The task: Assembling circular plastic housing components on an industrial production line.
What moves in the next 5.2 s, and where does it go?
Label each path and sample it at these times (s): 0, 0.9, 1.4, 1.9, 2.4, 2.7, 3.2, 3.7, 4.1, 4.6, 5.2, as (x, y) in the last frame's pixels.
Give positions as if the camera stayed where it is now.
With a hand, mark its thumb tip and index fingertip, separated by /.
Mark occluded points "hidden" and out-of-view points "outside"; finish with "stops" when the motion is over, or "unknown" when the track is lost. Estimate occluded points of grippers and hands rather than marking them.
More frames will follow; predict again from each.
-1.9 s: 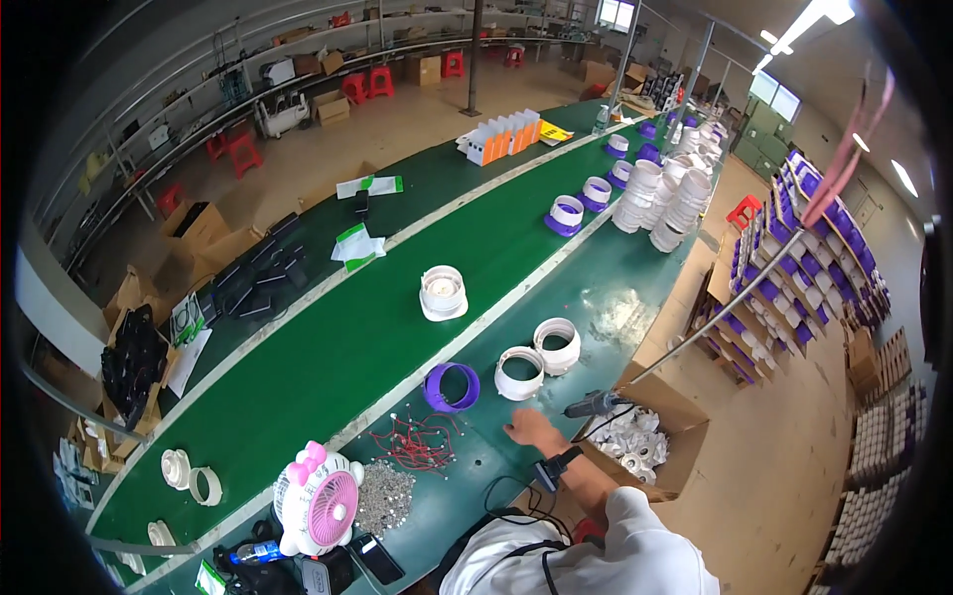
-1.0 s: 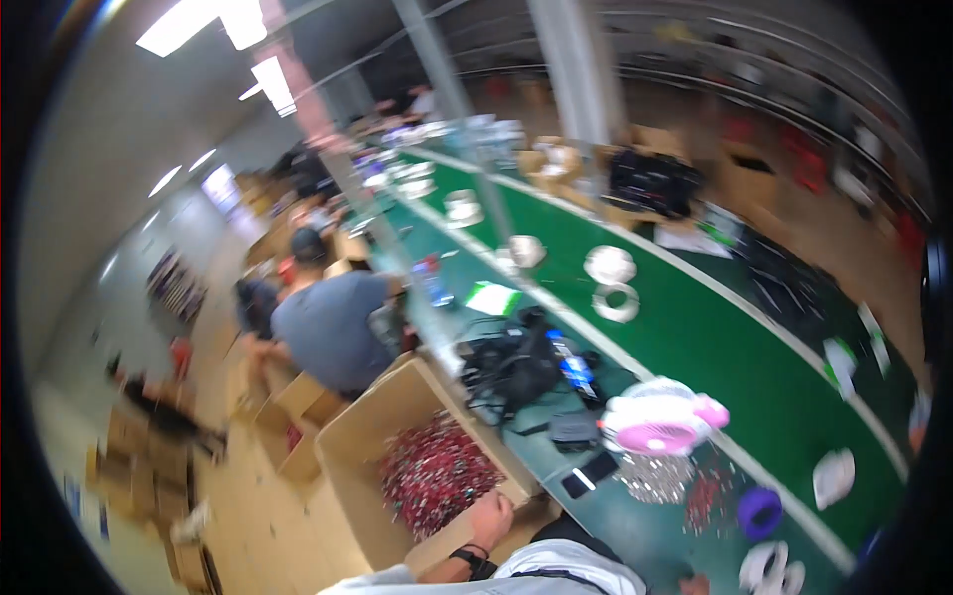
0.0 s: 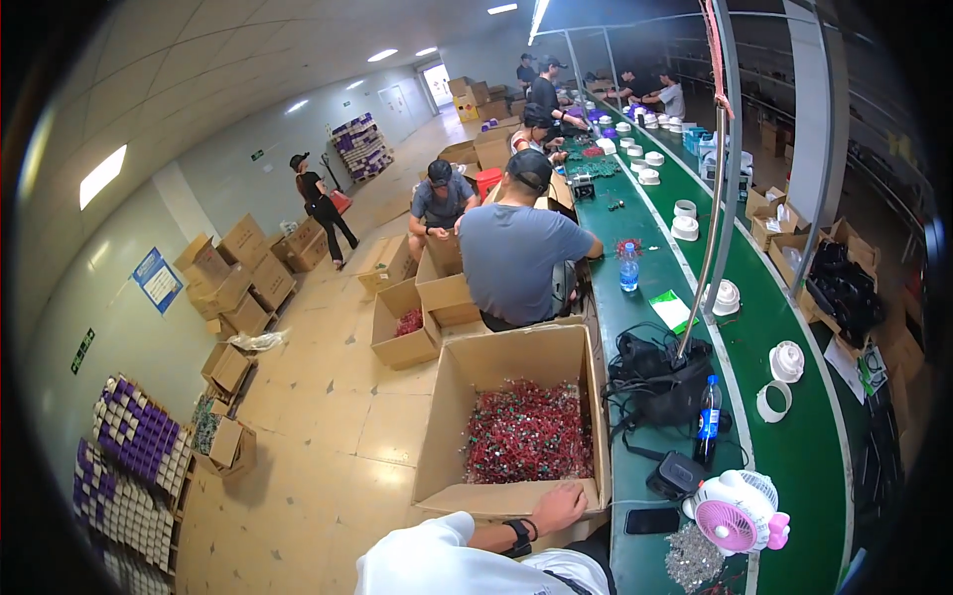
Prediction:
white plastic housing ring: (774, 402) (774, 402) (774, 402) (774, 402) (774, 402) (774, 402) (774, 402) (774, 402) (774, 402) (774, 402) (798, 503)
left hand: (583, 497)/(577, 496) (584, 496)/(578, 495) (583, 496)/(578, 494) (582, 495)/(577, 494) (582, 495)/(576, 494) (581, 496)/(575, 495) (580, 496)/(574, 494) (571, 494)/(566, 494) (567, 492)/(561, 493) (561, 494)/(556, 495) (547, 497)/(544, 502)

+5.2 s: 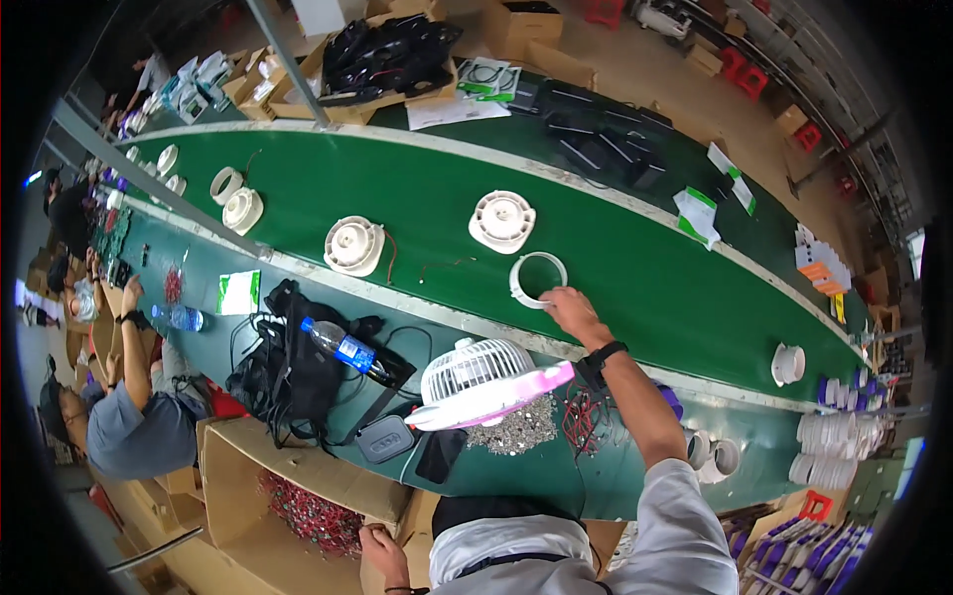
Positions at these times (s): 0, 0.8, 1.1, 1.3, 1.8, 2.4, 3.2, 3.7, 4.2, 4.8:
white plastic housing ring: (538, 280) (494, 202) (515, 208) (528, 209) (577, 224) stops
white plastic housing ring: (695, 448) (695, 448) (695, 448) (695, 448) (695, 448) (695, 448) (695, 448) (680, 441) (694, 395) (464, 268)
thin dark wire lead: (447, 266) (447, 266) (447, 266) (447, 266) (447, 266) (465, 249) (636, 443) hidden hidden hidden
red and black wire lead: (393, 256) (393, 256) (393, 256) (393, 256) (393, 256) (447, 275) (633, 436) hidden hidden hidden
left hand: (374, 532)/(380, 533) (376, 540)/(380, 541) (375, 540)/(379, 541) (376, 540)/(380, 540) (376, 538)/(379, 539) (373, 538)/(378, 538) (362, 515)/(366, 515) (370, 512)/(375, 512) (371, 514)/(375, 516) (372, 529)/(376, 529)
right hand: (544, 307)/(541, 298) (524, 229)/(525, 226) (530, 231)/(532, 229) (532, 232)/(536, 231) (504, 274)/(497, 257) (481, 278)/(474, 277) (621, 429)/(629, 420) (669, 443)/(678, 439) (688, 409)/(691, 400) (495, 290)/(489, 285)

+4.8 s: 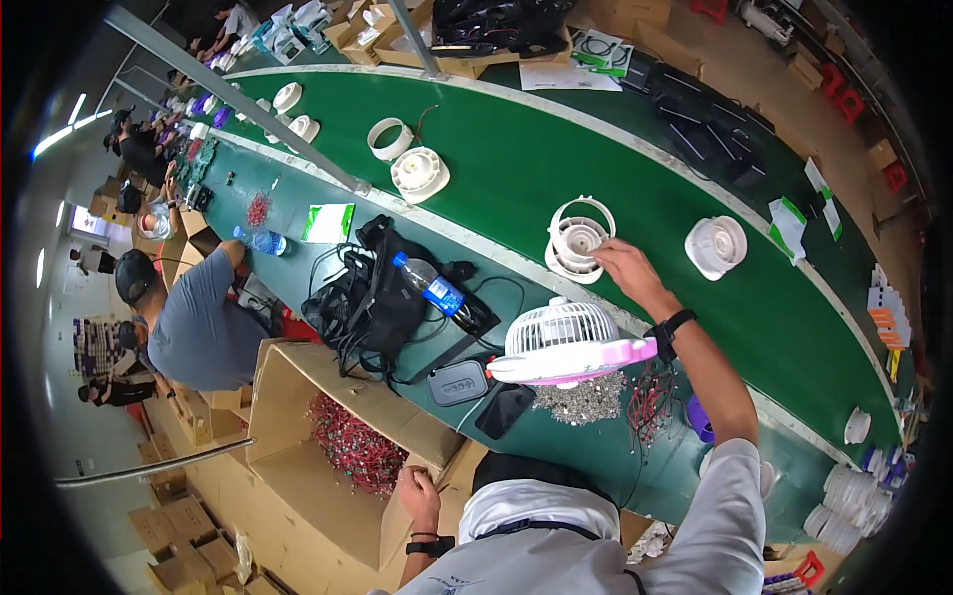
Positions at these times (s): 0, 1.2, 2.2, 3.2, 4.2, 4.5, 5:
white plastic housing ring: (582, 229) (615, 264) (747, 406) stops
left hand: (418, 473)/(422, 474) (419, 470)/(423, 471) (433, 454)/(431, 454) (437, 453)/(435, 452) (403, 450)/(405, 450) (412, 455)/(414, 454) (413, 450)/(417, 450)
right hand: (601, 260)/(596, 254) (624, 285)/(623, 283) (686, 281)/(697, 264) (665, 450)/(666, 447) (625, 454)/(629, 463) stops

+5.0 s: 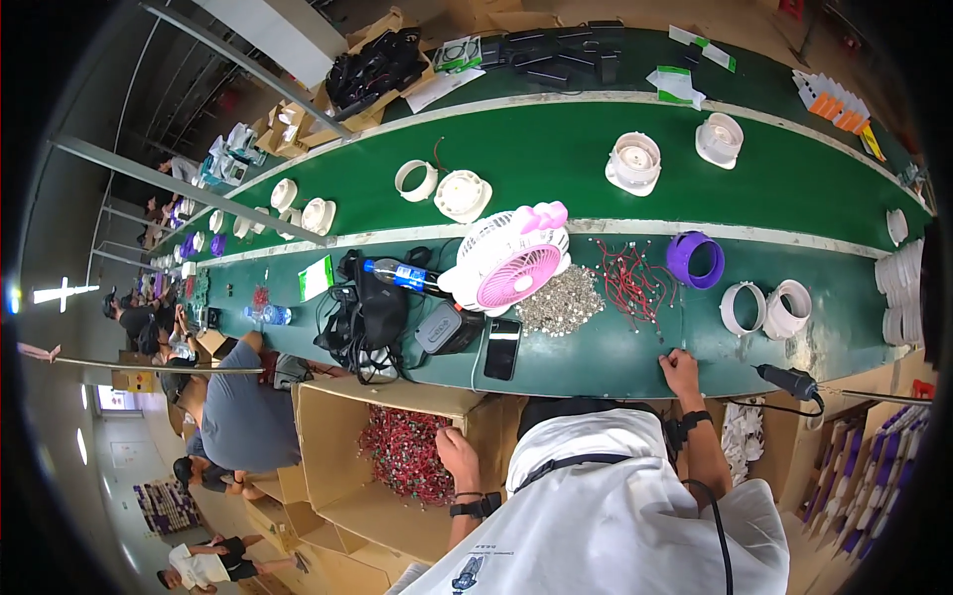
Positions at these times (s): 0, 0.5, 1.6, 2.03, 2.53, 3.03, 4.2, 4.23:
left hand: (447, 432)/(453, 434) (459, 431)/(461, 433) (460, 431)/(462, 434) (459, 430)/(461, 433) (457, 431)/(460, 435) (456, 431)/(459, 435) (480, 413)/(459, 409) (491, 403)/(468, 396)

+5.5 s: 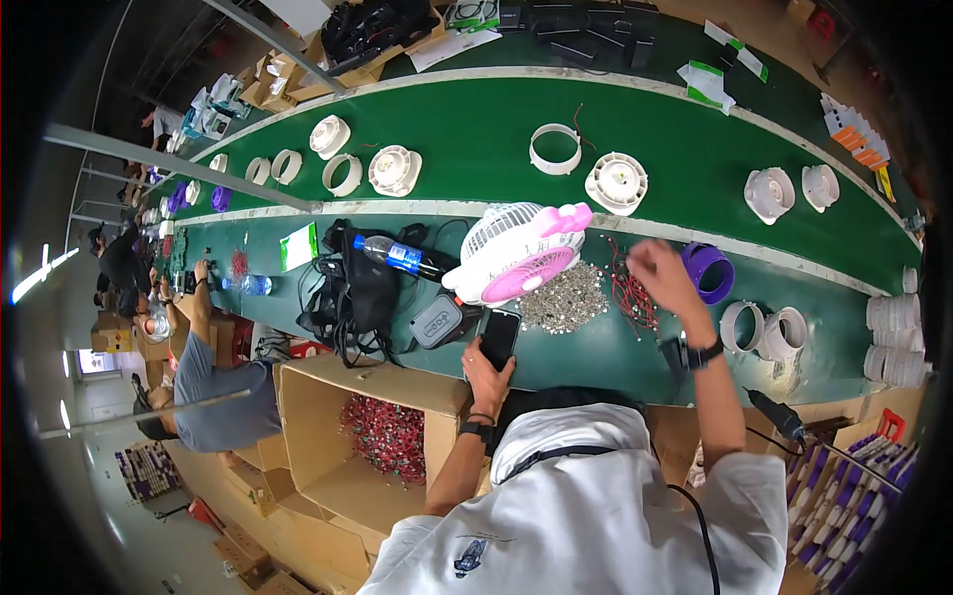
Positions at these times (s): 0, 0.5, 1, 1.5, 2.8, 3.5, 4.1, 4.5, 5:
white plastic housing ring: (555, 149) (566, 145) (647, 160) (662, 181) (713, 184) stops
white plastic housing ring: (343, 174) (343, 174) (343, 174) (343, 174) (343, 174) (343, 174) (343, 174) (424, 177) (422, 166)
red and black wire lead: (578, 123) (578, 123) (578, 123) (578, 123) (644, 234) (647, 301) hidden hidden hidden
left hand: (511, 360)/(477, 337) (517, 361)/(480, 340) (515, 358)/(480, 337) (513, 355)/(478, 335) (512, 358)/(478, 338) (508, 351)/(473, 330) (497, 400)/(498, 371) (424, 195)/(422, 176) (422, 191)/(423, 185)
right hand: (632, 263)/(636, 257) (575, 174)/(570, 166) (645, 192)/(646, 187) (655, 203)/(659, 204) (645, 246)/(657, 229) (649, 305)/(651, 293) (626, 217)/(625, 205) (658, 288)/(657, 277) (664, 300)/(665, 291)

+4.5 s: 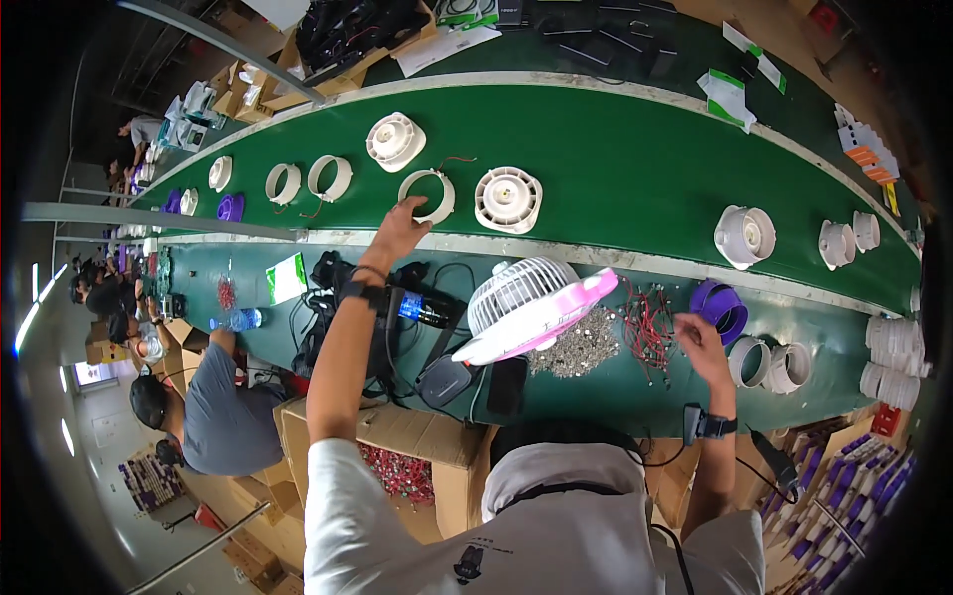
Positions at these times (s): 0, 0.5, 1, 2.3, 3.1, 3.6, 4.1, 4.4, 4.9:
white plastic housing ring: (426, 196) (425, 186) (470, 194) (570, 201) (598, 198) (615, 206) (623, 211) (623, 211) hidden
red and black wire lead: (459, 159) (459, 159) (459, 159) (459, 159) (459, 159) (459, 159) (531, 173) hidden hidden
left hand: (430, 227)/(426, 204) (427, 221)/(427, 214) (458, 229)/(462, 221) (487, 221)/(495, 199) (426, 346)/(425, 338) (420, 339)/(423, 343) (416, 348)/(419, 351) (451, 329)/(448, 330) (438, 305)/(439, 312)
right hand: (677, 333)/(676, 320) (681, 344)/(682, 333) (666, 353)/(668, 340) (656, 323)/(660, 310) (597, 227)/(597, 224) (614, 233)/(617, 227) (542, 210)/(546, 192) (584, 180)/(584, 167) (551, 330)/(512, 318)

